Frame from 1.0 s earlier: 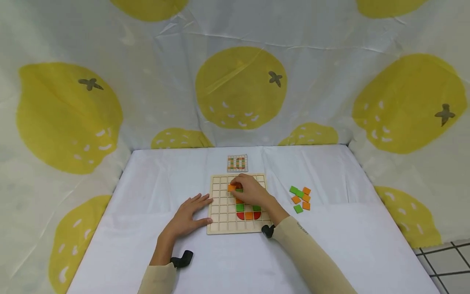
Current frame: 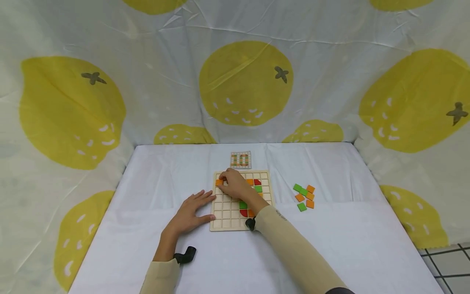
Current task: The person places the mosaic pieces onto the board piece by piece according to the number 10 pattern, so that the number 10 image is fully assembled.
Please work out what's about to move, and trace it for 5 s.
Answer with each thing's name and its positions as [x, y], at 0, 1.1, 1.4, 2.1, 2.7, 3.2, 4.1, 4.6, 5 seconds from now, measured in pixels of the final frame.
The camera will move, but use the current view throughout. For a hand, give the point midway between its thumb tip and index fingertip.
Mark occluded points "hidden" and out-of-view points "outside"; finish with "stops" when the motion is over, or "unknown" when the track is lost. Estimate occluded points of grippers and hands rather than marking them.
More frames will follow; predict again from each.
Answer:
green square tile: [297, 187] [297, 187] [297, 187] [297, 187] [297, 188] [283, 182] [236, 181] [227, 183] [227, 183]
right hand: [213, 183] [233, 182] [249, 185] [288, 186] [292, 190] [277, 184] [228, 183] [221, 184] [220, 184]

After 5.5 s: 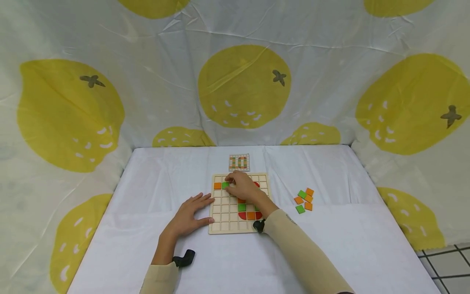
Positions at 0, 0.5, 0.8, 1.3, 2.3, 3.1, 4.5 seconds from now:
right hand: [220, 186] [234, 187] [256, 189] [298, 190] [305, 193] [306, 193] [298, 187]

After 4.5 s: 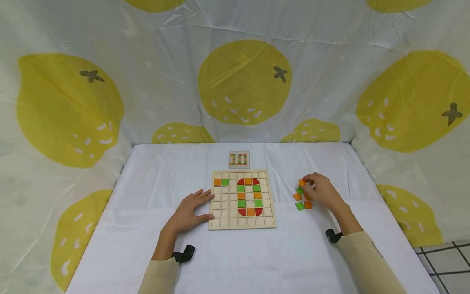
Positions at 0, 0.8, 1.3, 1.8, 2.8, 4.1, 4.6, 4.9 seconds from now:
orange square tile: [303, 183] [251, 178] [230, 185] [225, 188] stops
right hand: [298, 185] [247, 180] [224, 186] [220, 189] [230, 186] [294, 189] [295, 192] [295, 194]

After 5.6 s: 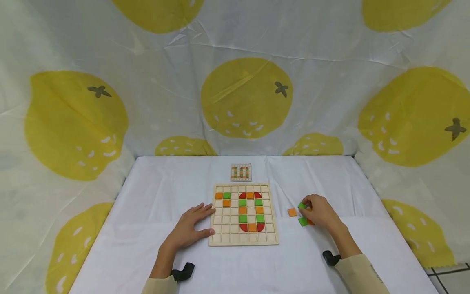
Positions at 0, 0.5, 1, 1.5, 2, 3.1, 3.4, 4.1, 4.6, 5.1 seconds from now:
green square tile: [302, 206] [287, 198] [255, 201] [233, 205] [227, 209] stops
right hand: [296, 208] [281, 201] [247, 204] [226, 208] [219, 211] [232, 205] [247, 203] [294, 203] [306, 211] [307, 213]

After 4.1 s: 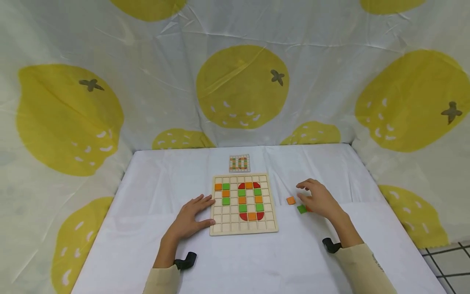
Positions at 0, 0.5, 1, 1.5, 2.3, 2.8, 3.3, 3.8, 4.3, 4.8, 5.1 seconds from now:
orange square tile: [309, 199] [309, 199] [309, 200] [308, 196] [272, 193] [244, 199] [229, 208] [225, 210] stops
right hand: [293, 192] [305, 200] [305, 202] [304, 199] [268, 196] [240, 201] [223, 209] [220, 211] [221, 212] [242, 204] [263, 201]

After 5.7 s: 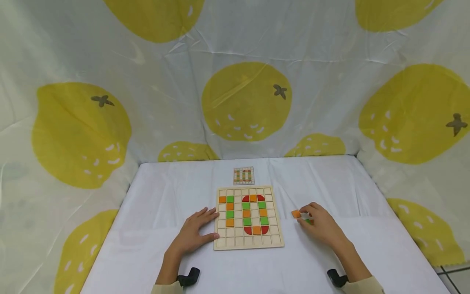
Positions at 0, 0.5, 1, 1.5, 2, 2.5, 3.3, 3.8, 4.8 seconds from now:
green square tile: [310, 221] [307, 224] [307, 223] [305, 220] [281, 213] [249, 219] [231, 230] stops
right hand: [295, 218] [300, 226] [304, 227] [301, 224] [276, 217] [245, 221] [225, 232] [224, 234] [249, 217]

